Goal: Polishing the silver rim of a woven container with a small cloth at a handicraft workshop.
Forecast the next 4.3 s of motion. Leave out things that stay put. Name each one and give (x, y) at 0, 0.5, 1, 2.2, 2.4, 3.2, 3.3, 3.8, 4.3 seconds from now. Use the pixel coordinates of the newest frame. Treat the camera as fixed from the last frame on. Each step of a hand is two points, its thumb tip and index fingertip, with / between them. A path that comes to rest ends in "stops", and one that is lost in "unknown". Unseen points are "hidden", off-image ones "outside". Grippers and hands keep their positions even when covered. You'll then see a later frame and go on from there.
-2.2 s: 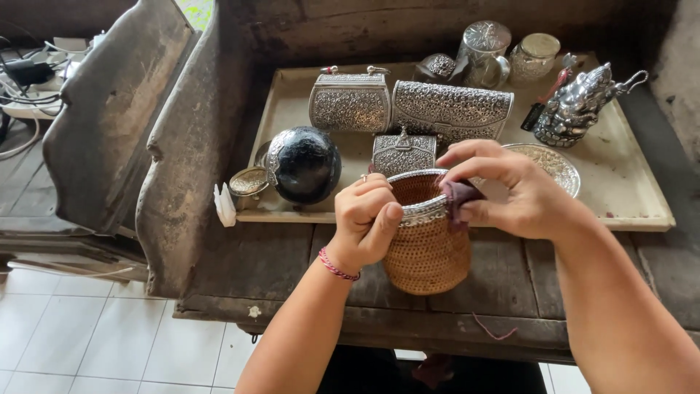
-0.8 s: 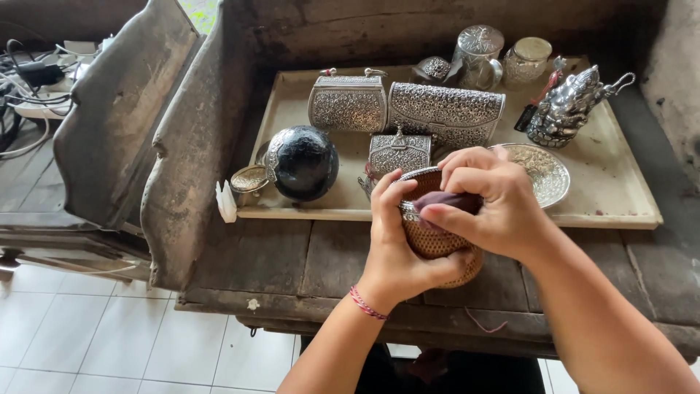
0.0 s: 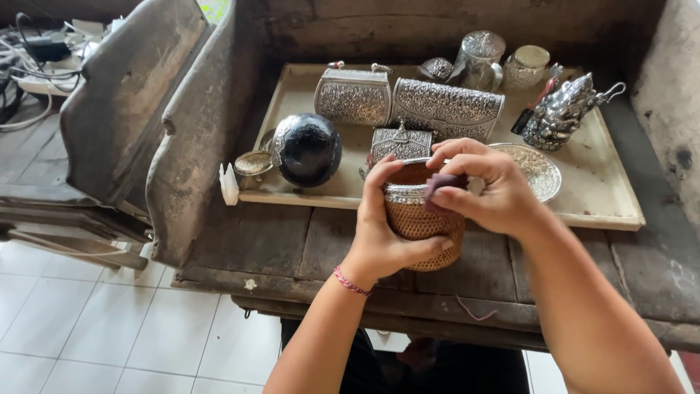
small purple polishing cloth: (443, 190) (443, 200) (455, 190) (461, 174) (454, 179) (467, 192) (463, 189) (466, 178) (467, 181)
left hand: (445, 246)/(395, 164) (451, 253)/(410, 173) (441, 247)/(397, 170) (434, 237)/(385, 157) (436, 236)/(374, 151) (435, 237)/(391, 154) (436, 235)/(391, 156) stops
right hand: (433, 198)/(442, 191) (427, 216)/(439, 206) (446, 207)/(447, 194) (457, 183)/(454, 179) (446, 191)/(447, 185) (455, 208)/(452, 198) (448, 204)/(453, 195) (453, 197)/(455, 190) (458, 197)/(456, 190)

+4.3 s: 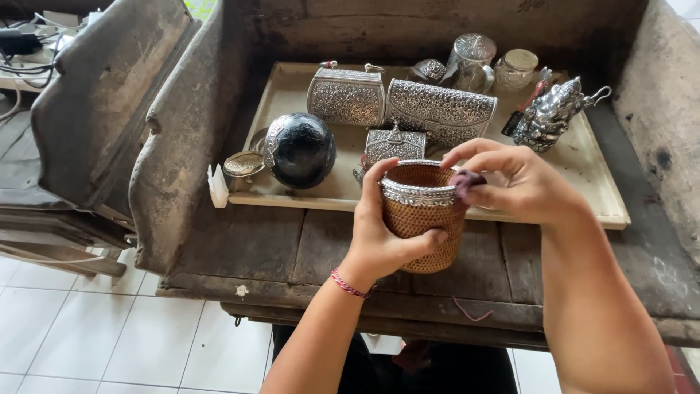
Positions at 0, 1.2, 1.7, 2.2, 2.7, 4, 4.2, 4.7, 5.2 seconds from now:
small purple polishing cloth: (466, 183) (465, 177) (467, 184) (460, 194) (451, 194) (458, 191) (435, 195) (438, 199) (445, 196)
left hand: (438, 233)/(391, 156) (429, 233)/(372, 153) (442, 244)/(382, 158) (445, 246)/(390, 161) (441, 243)/(386, 160) (438, 234)/(387, 159) (440, 235)/(387, 160) stops
right hand: (458, 199)/(455, 191) (460, 191)/(457, 184) (458, 201)/(455, 190) (446, 215)/(453, 206) (439, 213)/(448, 200) (467, 193)/(452, 182) (440, 194)/(435, 193) (440, 202)/(435, 196) (443, 203)/(435, 194)

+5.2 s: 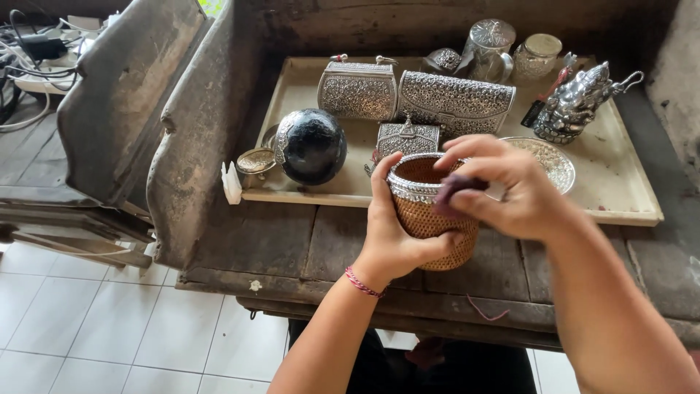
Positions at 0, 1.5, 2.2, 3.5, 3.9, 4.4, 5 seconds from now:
small purple polishing cloth: (457, 193) (470, 192) (455, 195) (473, 173) (479, 166) (482, 181) (482, 180)
left hand: (455, 232)/(402, 156) (455, 242)/(399, 153) (453, 241)/(388, 152) (445, 231)/(392, 154) (446, 228)/(391, 152) (453, 232)/(398, 154) (452, 232)/(398, 153)
right hand: (455, 200)/(447, 190) (464, 206)/(467, 197) (443, 214)/(453, 192) (465, 191)/(459, 175) (473, 183)/(466, 160) (482, 197)/(467, 181) (478, 196)/(465, 179)

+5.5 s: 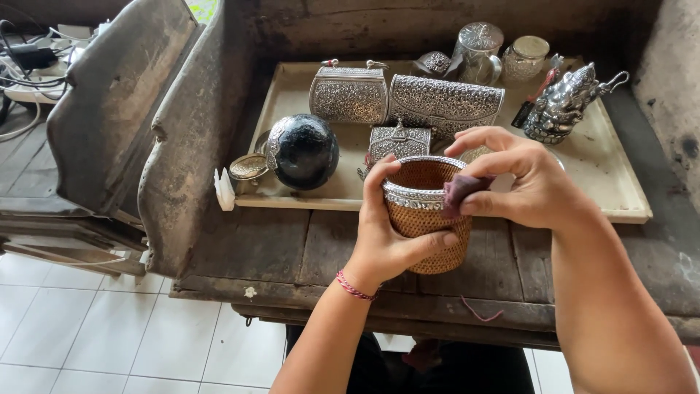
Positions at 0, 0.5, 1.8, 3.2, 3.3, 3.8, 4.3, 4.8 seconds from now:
small purple polishing cloth: (464, 192) (469, 187) (466, 193) (448, 191) (460, 191) (463, 183) (459, 183) (457, 189)
left hand: (447, 240)/(397, 168) (454, 238)/(384, 160) (455, 240)/(406, 167) (448, 236)/(401, 165) (451, 238)/(404, 168) (451, 239)/(402, 168) (447, 238)/(400, 174) (449, 239)/(400, 184)
right hand: (464, 208)/(455, 189) (471, 204)/(464, 187) (455, 215)/(456, 197) (437, 214)/(447, 192) (456, 212)/(450, 196) (450, 204)/(459, 192) (454, 203)/(460, 191) (456, 212)/(461, 195)

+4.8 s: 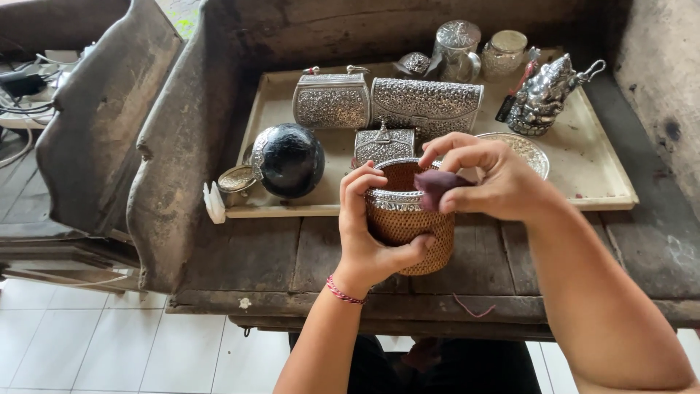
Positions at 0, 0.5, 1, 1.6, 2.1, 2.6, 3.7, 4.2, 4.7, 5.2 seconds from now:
small purple polishing cloth: (437, 187) (421, 196) (441, 187) (443, 190) (446, 192) (427, 192) (441, 189) (422, 205) (432, 190) (432, 193)
left hand: (431, 237)/(380, 185) (426, 233)/(375, 186) (416, 239)/(373, 184) (418, 245)/(404, 180) (424, 245)/(407, 196) (434, 250)/(399, 183) (426, 238)/(397, 190) (425, 247)/(399, 186) (425, 233)/(386, 203) (425, 235)/(384, 205)
right hand: (437, 210)/(442, 192) (416, 209)/(417, 192) (442, 194)/(437, 187) (446, 197)/(438, 193) (453, 199)/(440, 190) (424, 201)/(429, 193) (437, 198)/(429, 189) (407, 227)/(416, 206) (426, 205)/(426, 195) (427, 209)/(425, 199)

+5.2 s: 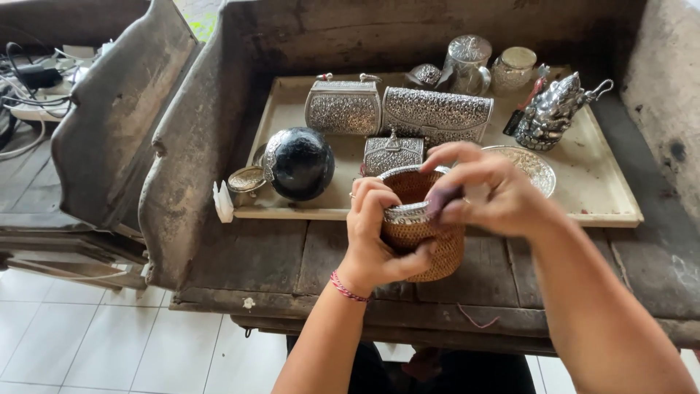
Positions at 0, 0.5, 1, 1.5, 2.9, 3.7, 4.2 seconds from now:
small purple polishing cloth: (442, 202) (445, 200) (450, 193) (444, 194) (448, 194) (443, 189) (443, 188)
left hand: (434, 243)/(394, 212) (431, 244)/(393, 214) (424, 247)/(390, 213) (431, 248)/(401, 180) (428, 244)/(395, 190) (437, 251)/(388, 179) (430, 241)/(381, 179)
right hand: (437, 218)/(434, 207) (442, 217)/(438, 209) (446, 205)/(439, 199) (432, 205)/(434, 197) (442, 212)/(438, 198) (435, 209)/(446, 190) (437, 206)/(437, 192)

